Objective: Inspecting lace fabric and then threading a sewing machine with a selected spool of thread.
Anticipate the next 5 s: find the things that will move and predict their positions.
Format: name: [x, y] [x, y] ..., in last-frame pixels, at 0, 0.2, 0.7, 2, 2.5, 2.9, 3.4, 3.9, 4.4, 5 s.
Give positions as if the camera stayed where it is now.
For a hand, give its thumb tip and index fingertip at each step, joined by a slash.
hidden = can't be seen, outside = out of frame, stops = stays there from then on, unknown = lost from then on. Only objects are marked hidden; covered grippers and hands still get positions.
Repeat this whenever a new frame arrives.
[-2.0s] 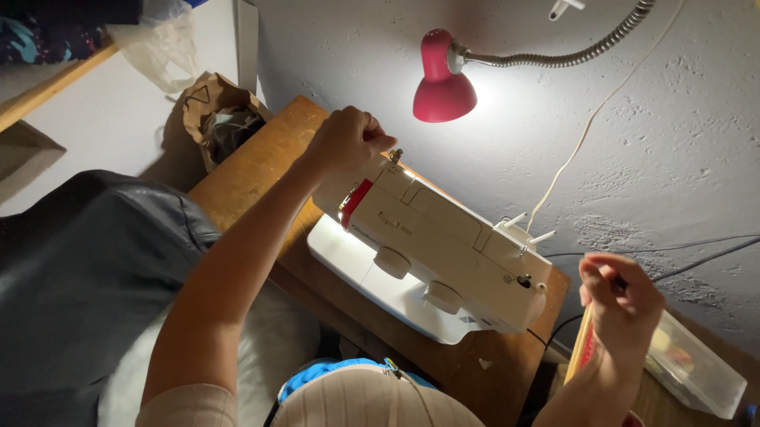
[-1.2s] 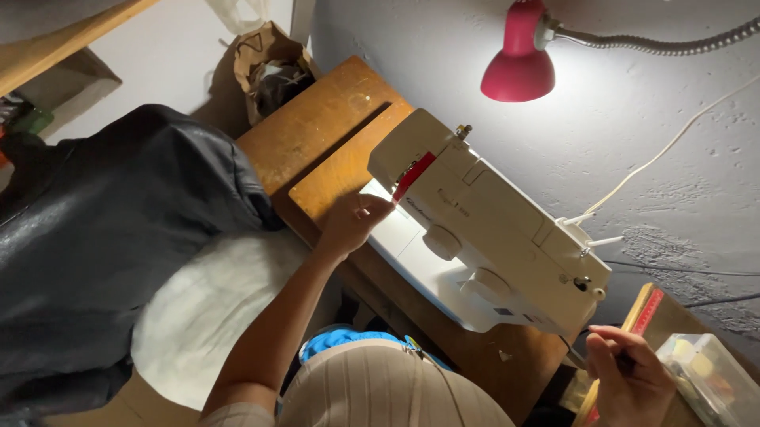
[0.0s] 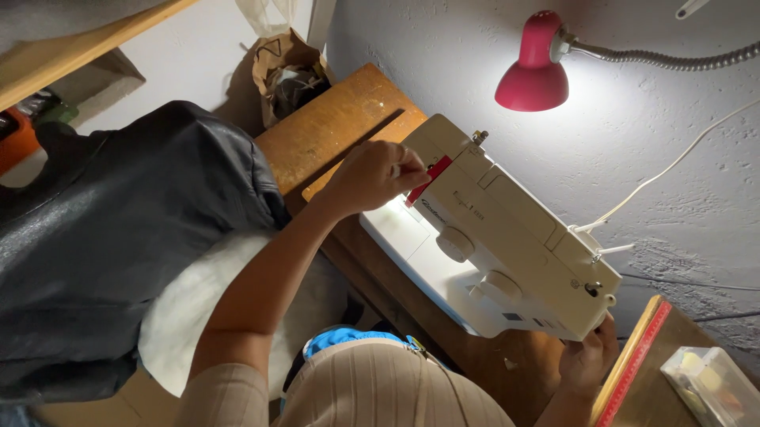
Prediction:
strand of dark sewing thread: hidden hidden hidden hidden hidden hidden hidden hidden [410, 215] [419, 245]
left hand: [430, 177]/[417, 187] [445, 163]/[425, 174] [465, 143]/[453, 148] [384, 229]/[379, 228] [388, 194]/[377, 192] [383, 225]/[380, 217] [368, 222]/[371, 207] [389, 193]/[389, 191] [399, 206]/[400, 200] [374, 207]/[359, 210]
right hand: [581, 326]/[582, 312] [589, 312]/[584, 302] [610, 297]/[573, 323] [567, 396]/[555, 394] [465, 361]/[460, 359] [377, 279]/[385, 274] [378, 220]/[380, 219] [422, 223]/[417, 231] [399, 219]/[396, 224] [415, 267]/[423, 271]

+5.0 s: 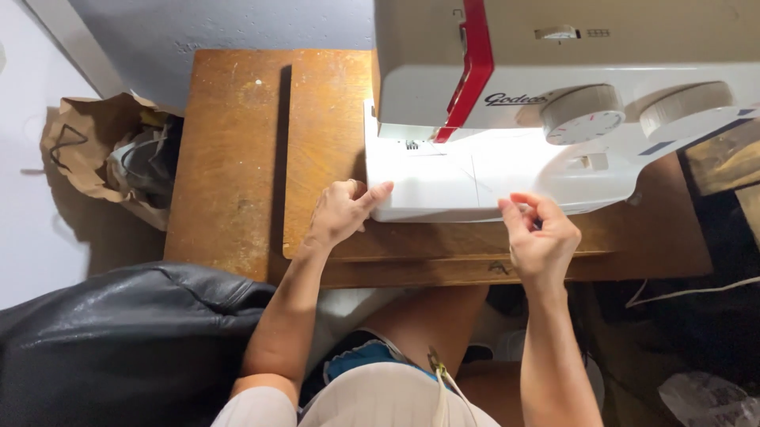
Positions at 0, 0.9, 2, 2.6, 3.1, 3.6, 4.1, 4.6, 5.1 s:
white plastic accessory tray: [422, 187] [313, 128] [314, 122] stops
white hinged bobbin cover: hidden [407, 165] [418, 184] stops
metal bobbin case: hidden hidden hidden hidden [397, 184] [448, 292] [482, 309] [478, 292] [428, 254]
metal bobbin with black thread: hidden [524, 294] [507, 312] [508, 316] [510, 316] hidden hidden hidden hidden
strand of dark sewing thread: [475, 178] [502, 139] stops
left hand: [388, 186]/[369, 208] [311, 172]/[312, 159] [409, 175]/[396, 157] [411, 167]/[404, 164] [401, 197]/[397, 207] [450, 300]/[438, 305] [478, 315]/[497, 303] [474, 302]/[484, 280] [377, 238]/[386, 220]
right hand: [501, 203]/[513, 198] [500, 274]/[501, 273] [482, 294]/[482, 292] [484, 300]/[484, 297] [484, 297]/[483, 296] [451, 293]/[443, 277] [488, 312]/[476, 293] [534, 300]/[536, 291] [628, 234]/[635, 228]

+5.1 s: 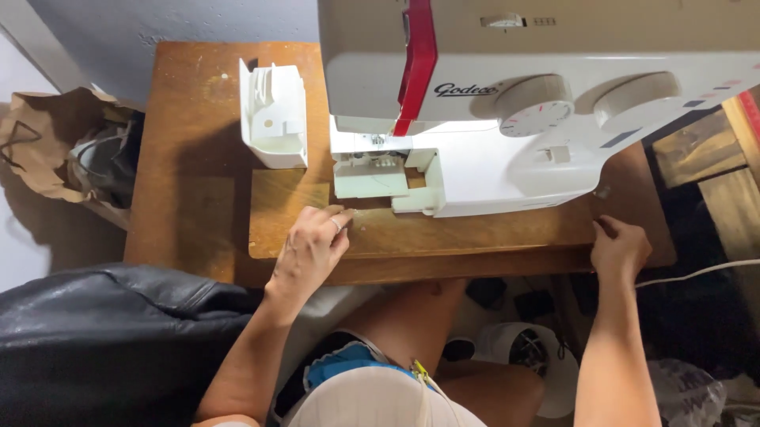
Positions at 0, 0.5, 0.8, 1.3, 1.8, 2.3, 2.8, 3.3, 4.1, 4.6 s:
metal bobbin case: [388, 244] [346, 214] stops
metal bobbin with black thread: hidden [586, 258] [490, 272] [458, 266] [425, 234] [443, 256] [461, 232] [462, 232] [456, 242] [446, 263]
left hand: [344, 231]/[352, 213] [392, 242]/[391, 220] [491, 296]/[478, 235] [455, 263]/[459, 249] [418, 231]/[427, 228] [441, 235]/[449, 252] [444, 258]/[448, 254] [440, 264]/[447, 263] [441, 265]/[442, 271] [433, 233]/[436, 243]
right hand: [595, 223]/[603, 217] [560, 236]/[597, 209] [458, 263]/[533, 219] [467, 275]/[476, 257] [527, 275]/[537, 268] [442, 261]/[445, 247] [458, 240]/[471, 227] [459, 243]/[473, 231] [456, 253]/[463, 248] [442, 273]/[458, 258]

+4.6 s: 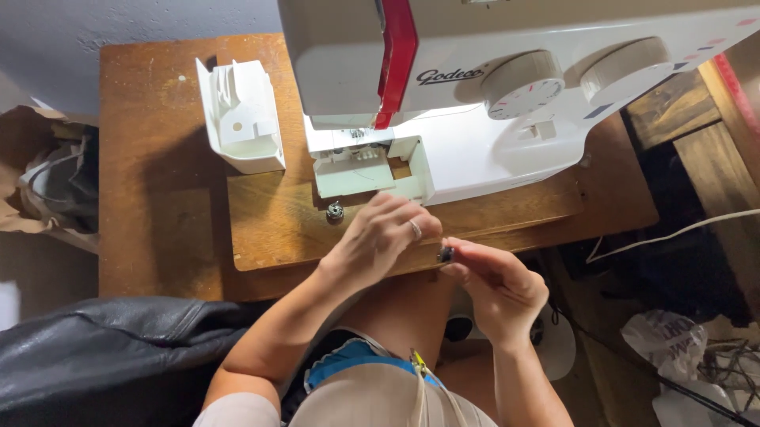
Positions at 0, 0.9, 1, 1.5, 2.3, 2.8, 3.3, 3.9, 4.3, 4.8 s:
metal bobbin with black thread: [445, 254] [449, 235] [436, 247] [447, 238] [420, 252] [432, 253] [426, 253] [442, 248] [437, 255] [422, 265]
left hand: [429, 225]/[433, 234] [430, 261]/[433, 273] [421, 256]/[425, 267] [433, 271]/[429, 277] [417, 271]/[410, 275] [422, 270]/[422, 271] [410, 283]/[404, 288] [430, 262]/[434, 251] [429, 266]/[432, 251] [416, 240]/[420, 241]
right hand: [442, 265]/[457, 247] [447, 246]/[453, 249] [435, 255]/[439, 259] [445, 251]/[452, 256] [423, 262]/[427, 266] [433, 265]/[442, 270] [426, 263]/[437, 266] [445, 256]/[464, 252] [442, 261]/[462, 250] [427, 275]/[439, 249]

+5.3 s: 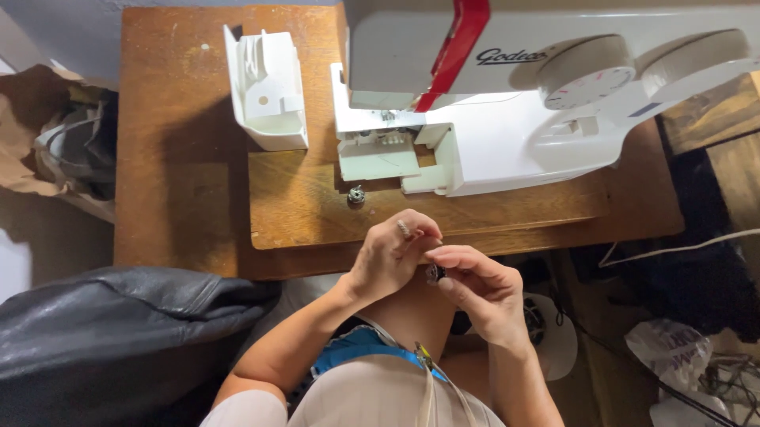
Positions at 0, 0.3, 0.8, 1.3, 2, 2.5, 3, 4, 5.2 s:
metal bobbin case: [356, 196] [375, 208] [406, 228] [427, 245] [431, 253] [428, 244] [421, 242] [400, 196] [379, 146]
metal bobbin with black thread: [435, 273] [457, 255] [432, 245] [438, 247] [434, 258] [427, 251] [420, 245] hidden hidden
left hand: [435, 233]/[439, 234] [390, 214]/[383, 199] [408, 241]/[398, 209] [427, 263]/[427, 232] [435, 271]/[431, 238] [437, 257]/[432, 235] [428, 258]/[417, 236] [404, 199]/[396, 187] [385, 157]/[371, 144]
right hand: [435, 280]/[437, 258] [456, 266]/[460, 244] [430, 257]/[439, 238] [434, 253]/[439, 237] [429, 273]/[440, 246] [433, 255]/[421, 260] [453, 252]/[457, 248] [440, 333]/[419, 340] [451, 96]/[453, 95]

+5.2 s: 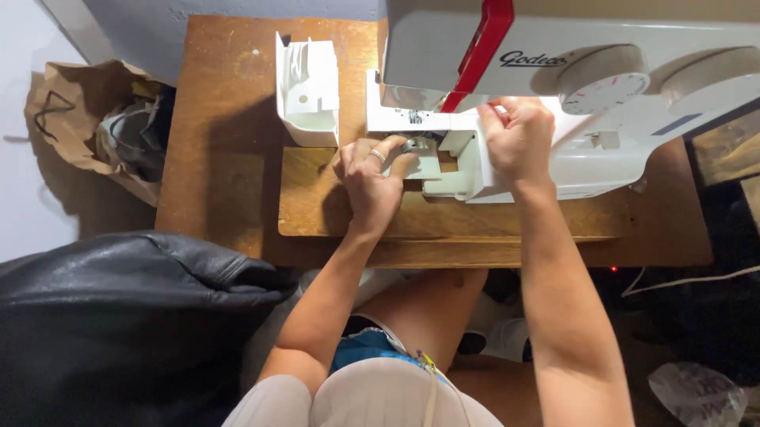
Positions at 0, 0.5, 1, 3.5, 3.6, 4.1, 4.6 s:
left hand: [414, 158]/[402, 145] [402, 141]/[400, 144] [382, 132]/[382, 106] [409, 200]/[408, 195] [410, 203]/[409, 197] [386, 189]/[388, 193] [359, 184]/[353, 188]

